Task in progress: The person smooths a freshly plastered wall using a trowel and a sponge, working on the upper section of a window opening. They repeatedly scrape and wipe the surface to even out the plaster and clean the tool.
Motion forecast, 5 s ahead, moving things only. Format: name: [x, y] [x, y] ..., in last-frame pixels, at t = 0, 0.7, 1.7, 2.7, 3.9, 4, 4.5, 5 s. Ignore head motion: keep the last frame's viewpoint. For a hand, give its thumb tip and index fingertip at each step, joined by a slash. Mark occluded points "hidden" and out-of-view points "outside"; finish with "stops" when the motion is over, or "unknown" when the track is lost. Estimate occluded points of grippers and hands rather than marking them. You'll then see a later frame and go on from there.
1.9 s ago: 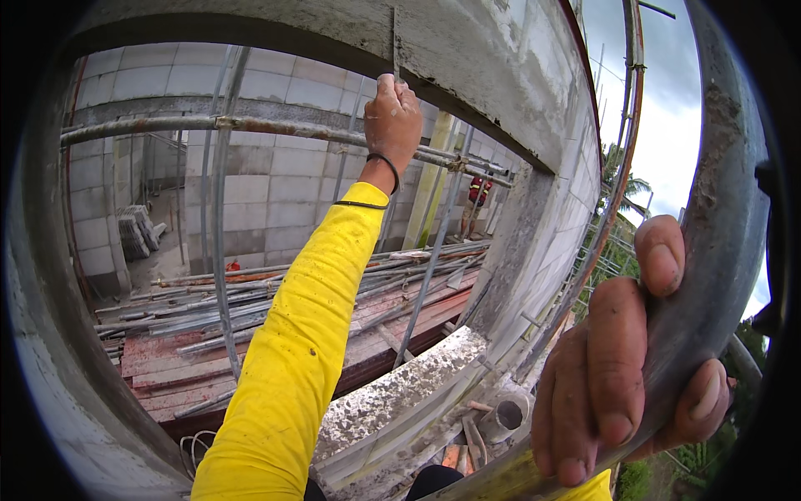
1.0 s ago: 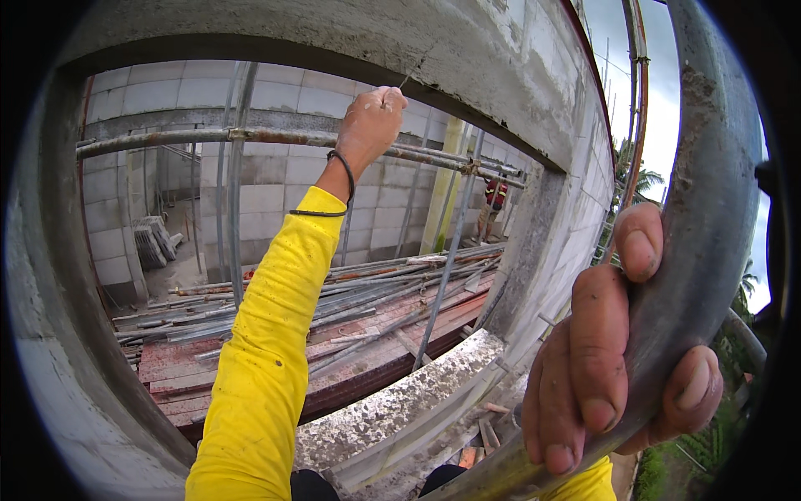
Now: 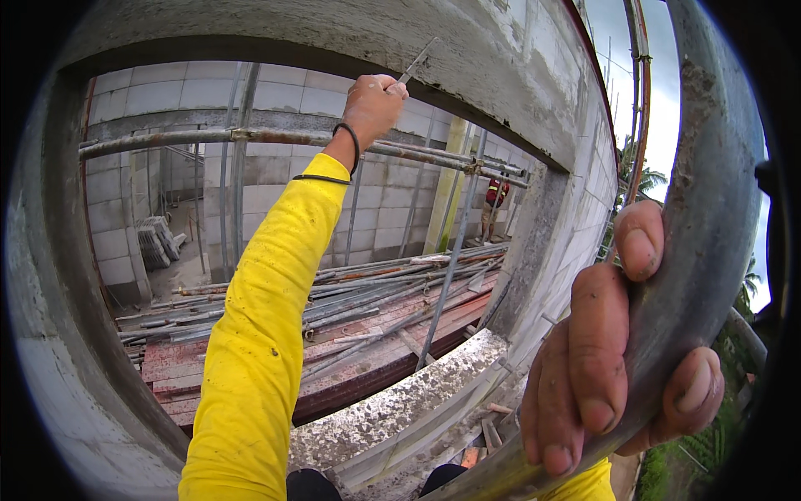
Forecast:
thin metal scraper blade: [405, 76] [405, 80] [264, 58] [253, 52] [315, 68] [370, 123] [418, 335] [440, 375]
left hand: [403, 88]/[401, 98] [399, 89]/[399, 100] [284, 71]/[298, 83] [246, 60]/[258, 72] [313, 84]/[316, 104] [369, 142]/[366, 160] [417, 349]/[415, 358] [427, 392]/[414, 378]
right hand: [711, 352]/[649, 226] [713, 356]/[646, 230] [692, 317]/[607, 230] [689, 323]/[595, 224] outside/[478, 386] outside/[465, 382] outside/[379, 471] [468, 402]/[470, 388]

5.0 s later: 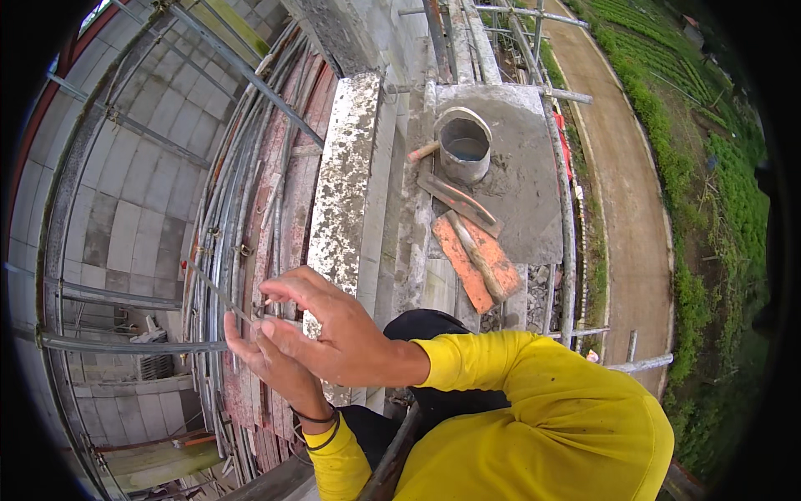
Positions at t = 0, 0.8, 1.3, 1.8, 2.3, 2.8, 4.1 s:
thin metal scraper blade: [238, 312] [455, 224] hidden hidden hidden hidden hidden
wooden plastering trowel: [459, 203] [459, 203] [459, 203] [459, 203] [442, 197] [254, 310] [246, 334]
left hand: [265, 321]/[248, 309] [362, 324]/[322, 288] [382, 321]/[364, 286] [391, 319]/[385, 294] [371, 331]/[365, 307] [278, 334]/[276, 323] [274, 351]/[290, 348]
right hand: [278, 342]/[269, 305] [450, 215]/[449, 209] [507, 199]/[516, 195] [469, 197]/[477, 183] [468, 216]/[471, 207] [298, 328]/[274, 304] [477, 168]/[477, 165]

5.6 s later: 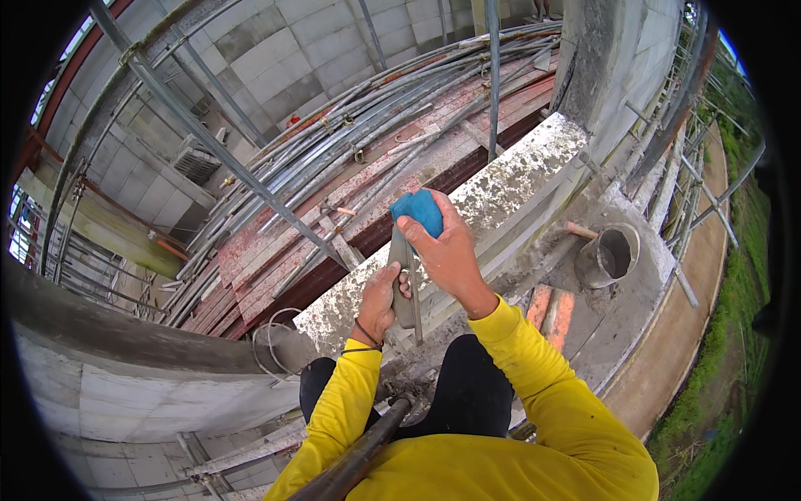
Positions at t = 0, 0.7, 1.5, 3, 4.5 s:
wooden plastering trowel: [405, 278] [424, 303] [182, 366] hidden hidden
blue sponge: [418, 213] [207, 408] [212, 360] hidden hidden
left hand: [396, 267]/[400, 271] [407, 310]/[396, 302] [254, 392]/[251, 377] [36, 284]/[32, 277] unknown
right hand: [403, 223]/[418, 197] [201, 419]/[193, 378] [190, 380]/[226, 340] unknown

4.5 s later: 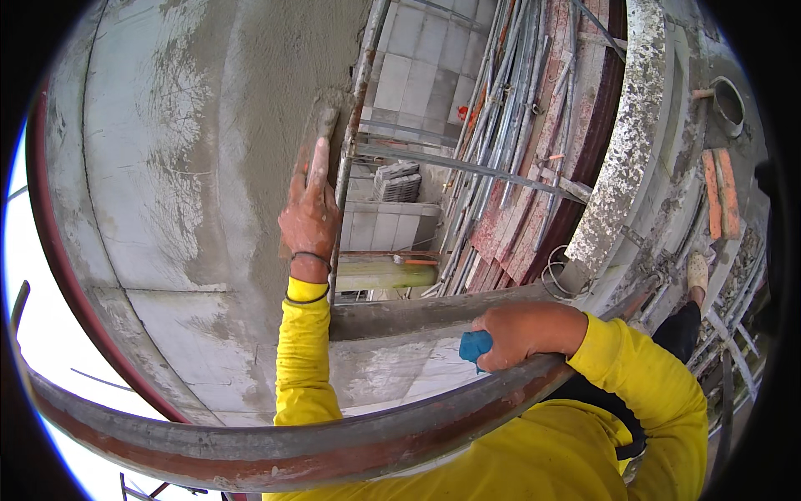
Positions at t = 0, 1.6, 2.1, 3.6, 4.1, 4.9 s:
wooden plastering trowel: [315, 169] [314, 188] [318, 170] [329, 265] [313, 340] [326, 298]
blue sponge: [476, 347] [476, 356] [477, 353] [525, 335] [530, 331] [578, 312]
left hand: [321, 198]/[320, 158] [316, 216]/[308, 183] [324, 205]/[321, 164] [347, 268]/[332, 236] [344, 349]/[310, 355] [323, 299]/[328, 327]
right hand: [485, 368]/[480, 338] [486, 375]/[483, 351] [486, 374]/[481, 347] [510, 357]/[519, 326] [520, 345]/[522, 324] [558, 322]/[567, 305]

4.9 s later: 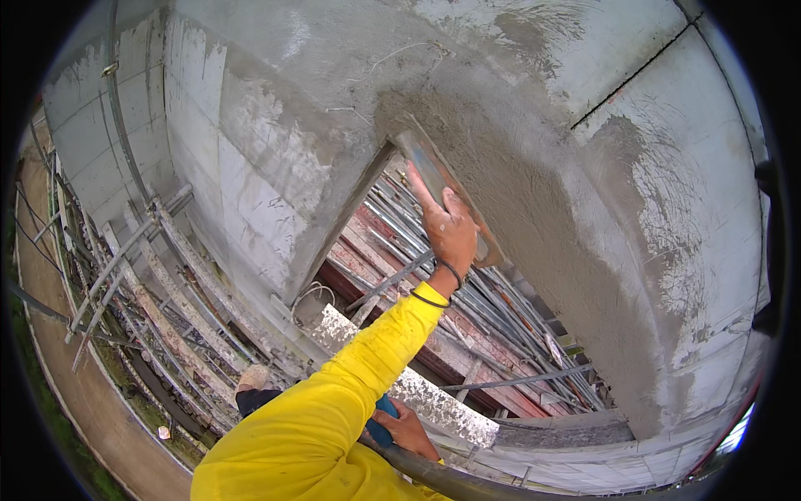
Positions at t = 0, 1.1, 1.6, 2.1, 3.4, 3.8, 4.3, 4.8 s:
wooden plastering trowel: [447, 194] [357, 263] [378, 244] [406, 224] [499, 214] [474, 200] [386, 189] [457, 173]
blue sponge: [380, 420] [484, 295] [436, 331] [483, 351] [476, 405] [472, 401] [419, 414] [426, 413]
left hand: [446, 185]/[399, 159] [351, 264]/[330, 240] [372, 243]/[346, 216] [403, 226]/[374, 197] [510, 241]/[472, 204] [482, 229]/[449, 189] [356, 196]/[410, 202] [435, 169]/[481, 184]
right hand: [375, 409]/[374, 402] [476, 284]/[490, 271] [428, 345]/[429, 315] [476, 345]/[490, 331] [472, 409]/[488, 385] [466, 404]/[478, 380] [408, 419]/[415, 397] [414, 421]/[419, 390]

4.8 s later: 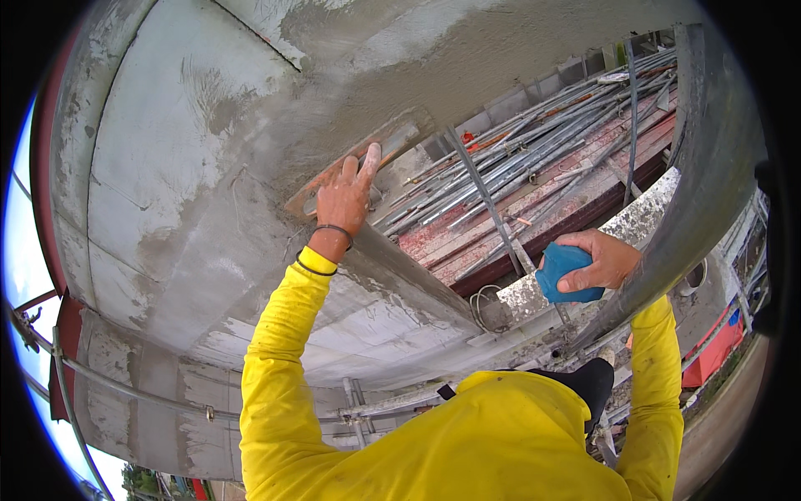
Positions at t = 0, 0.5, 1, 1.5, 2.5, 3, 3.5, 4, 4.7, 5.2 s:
wooden plastering trowel: [360, 163] [319, 196] [392, 124] [468, 79] [467, 86] [447, 101] [394, 133] [487, 92] [426, 131] [406, 133]
blue sponge: [568, 273] [567, 275] [565, 277] [531, 251] [508, 279] [518, 280] [533, 291] [534, 285] [571, 283] [569, 286]
left hand: [355, 181]/[373, 144] [302, 216]/[333, 193] [365, 145]/[407, 112] [451, 102]/[486, 72] [448, 105]/[484, 78] [427, 121]/[459, 92] [378, 163]/[407, 129] [490, 112]/[526, 81] [438, 143]/[470, 103] [424, 141]/[450, 97]
right hand: [561, 293]/[548, 267] [557, 293]/[545, 257] [562, 292]/[545, 250] [529, 275]/[509, 256] [527, 304]/[511, 289] [535, 300]/[516, 286] [541, 305]/[517, 283] [538, 304]/[517, 284] [565, 297]/[551, 278] [565, 301]/[552, 280]

